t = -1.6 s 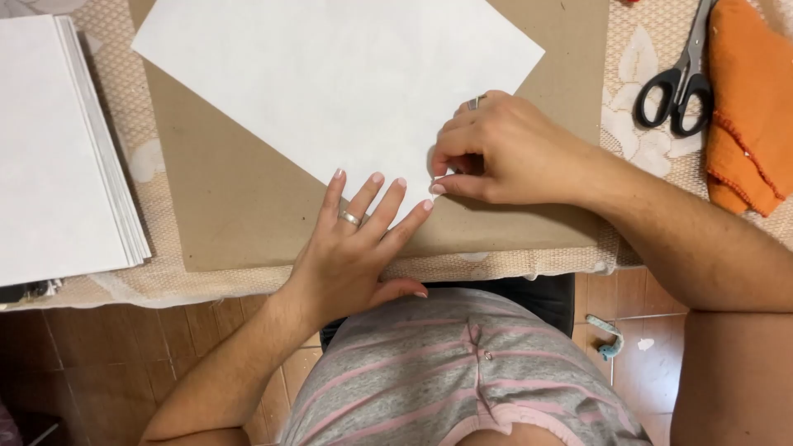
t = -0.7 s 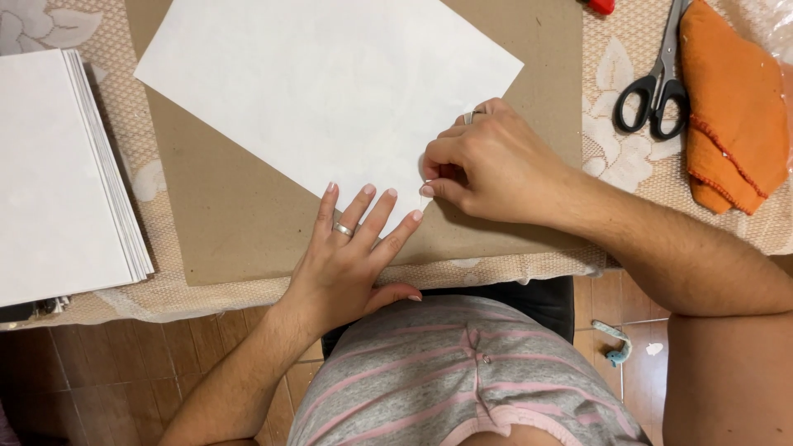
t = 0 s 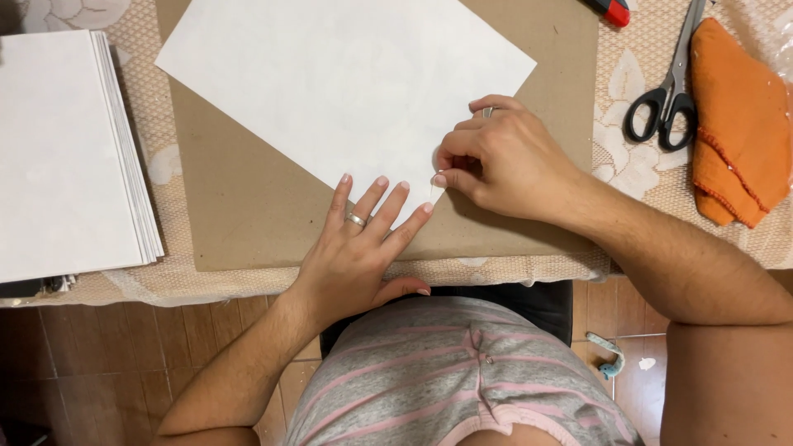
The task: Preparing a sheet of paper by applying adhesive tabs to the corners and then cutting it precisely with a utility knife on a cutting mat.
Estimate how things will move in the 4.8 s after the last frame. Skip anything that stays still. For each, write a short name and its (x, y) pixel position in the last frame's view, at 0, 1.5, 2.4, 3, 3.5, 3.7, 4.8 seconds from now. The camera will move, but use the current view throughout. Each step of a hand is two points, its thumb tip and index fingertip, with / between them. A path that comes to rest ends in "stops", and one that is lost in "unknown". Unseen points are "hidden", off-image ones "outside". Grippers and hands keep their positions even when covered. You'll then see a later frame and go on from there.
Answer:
small white tape strip: (435, 187) (433, 181) (433, 177) (432, 174) (431, 172) (431, 171) (451, 119)
right hand: (434, 178)/(446, 174) (433, 169)/(447, 167) (432, 164)/(447, 163) (433, 163)/(447, 160) (434, 160)/(445, 157) (434, 157)/(446, 155) (465, 104)/(454, 115)

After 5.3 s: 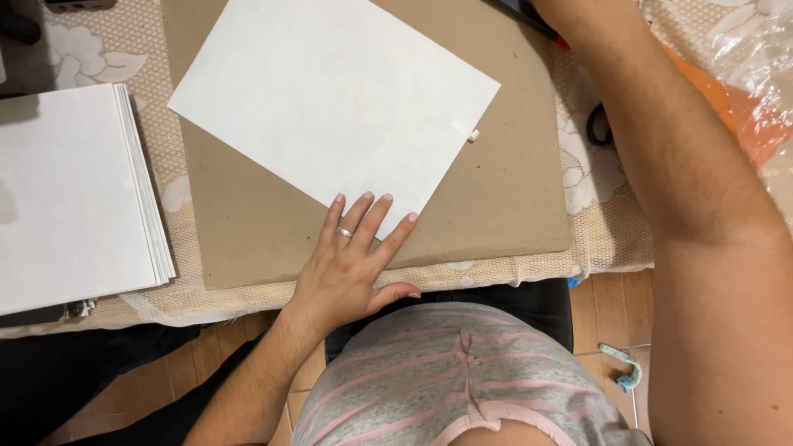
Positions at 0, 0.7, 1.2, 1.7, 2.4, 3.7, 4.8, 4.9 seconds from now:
small white tape strip: (471, 134) (471, 134) (472, 136) (470, 129) (469, 122) (465, 117) (463, 109) (468, 108)
left hand: (422, 294)/(414, 217) (463, 157)/(464, 115) (467, 167)/(476, 47) stops

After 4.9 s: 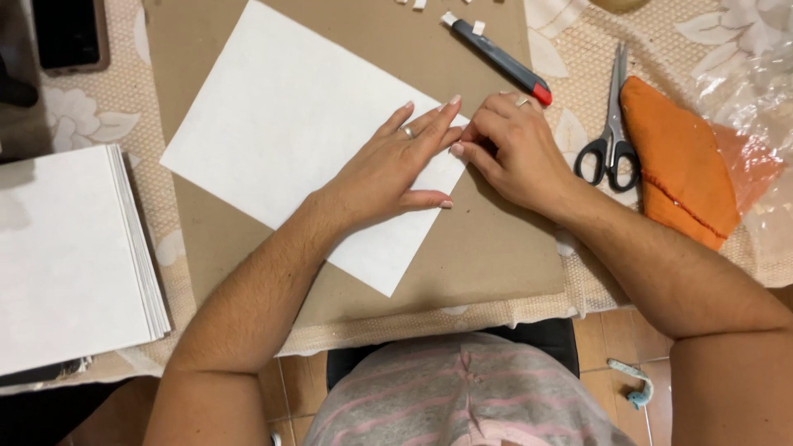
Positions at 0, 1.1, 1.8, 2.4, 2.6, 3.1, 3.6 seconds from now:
small white tape strip: (452, 154) (446, 156) (431, 15) (407, 37) stops
left hand: (450, 210)/(457, 102) (450, 212)/(438, 88) (450, 206)/(435, 134) (452, 204)/(439, 137) (428, 154)/(410, 107) (399, 118)/(387, 86) (385, 342)/(394, 256)
right hand: (452, 147)/(470, 148) (456, 139)/(470, 139) (434, 16)/(440, 19) (401, 71)/(413, 63) (443, 98)/(452, 74) (432, 109)/(446, 106) (441, 230)/(449, 157)

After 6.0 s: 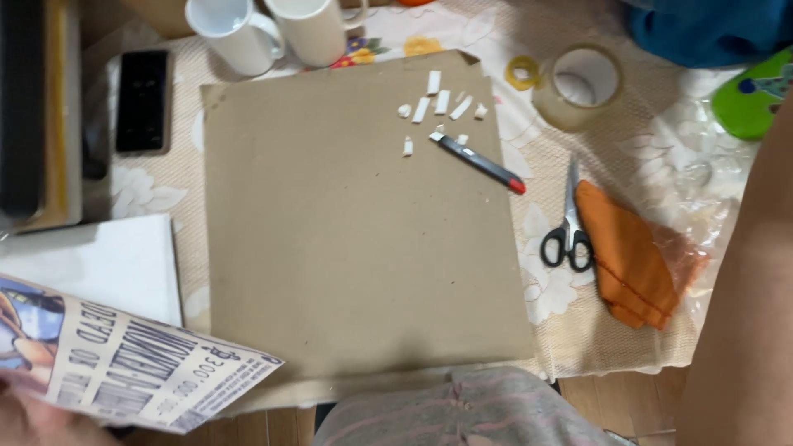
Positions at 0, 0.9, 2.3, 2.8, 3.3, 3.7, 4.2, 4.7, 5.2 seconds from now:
wanted poster print with white back: (118, 357) outside (168, 266) (127, 349) outside outside outside outside outside
white rectangular board: hidden hidden hidden hidden hidden (314, 237) (380, 164) (433, 101) (291, 184)
left hand: outside/(2, 298) outside (60, 272)/(70, 249) unknown

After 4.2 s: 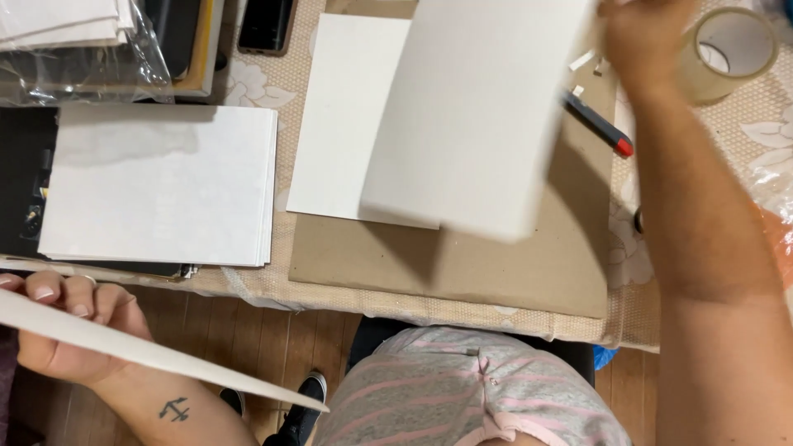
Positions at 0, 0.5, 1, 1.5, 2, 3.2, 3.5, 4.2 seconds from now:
wanted poster print with white back: (136, 347) (149, 351) (143, 328) (247, 223) (339, 130) (283, 50) (239, 29) (519, 129)
white rectangular board: (477, 105) (547, 45) (382, 109) (403, 89) stops
purple and yellow illustrated print: hidden hidden hidden hidden hidden (410, 151) (466, 86) (515, 159)
left hand: (33, 306)/(12, 283) (38, 309)/(28, 285) (66, 321)/(52, 253) unknown
right hand: (556, 28)/(546, 38) (686, 5)/outside (447, 168)/(443, 155) unknown

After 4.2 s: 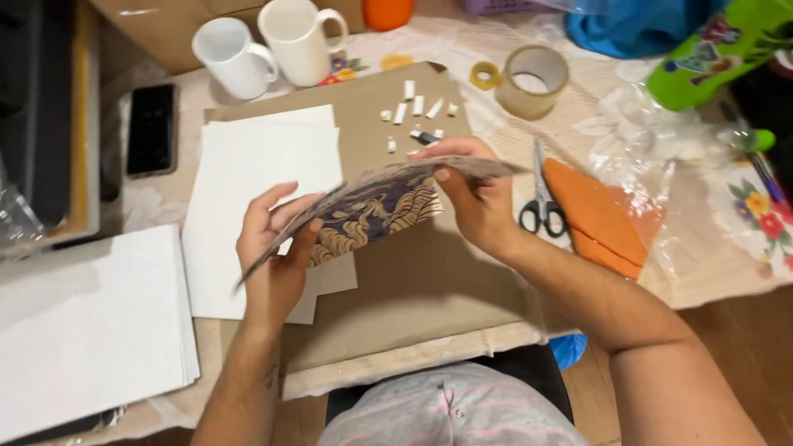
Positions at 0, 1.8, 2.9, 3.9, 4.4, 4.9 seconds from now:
white rectangular board: (337, 273) (337, 273) (271, 155) (315, 137) (308, 150) (314, 163)
white rectangular board: (254, 180) (254, 180) (241, 148) (291, 148) (287, 165) (279, 187)
left hand: (322, 224)/(297, 189) (202, 236)/(171, 215) (127, 222)/(149, 216) (172, 199)/(194, 212) (245, 223)/(207, 191) (202, 218)/(95, 148)
right hand: (431, 163)/(423, 150) outside (327, 169)/(319, 146) (416, 87)/(411, 74) (398, 132)/(401, 126) (399, 96)/(430, 18)

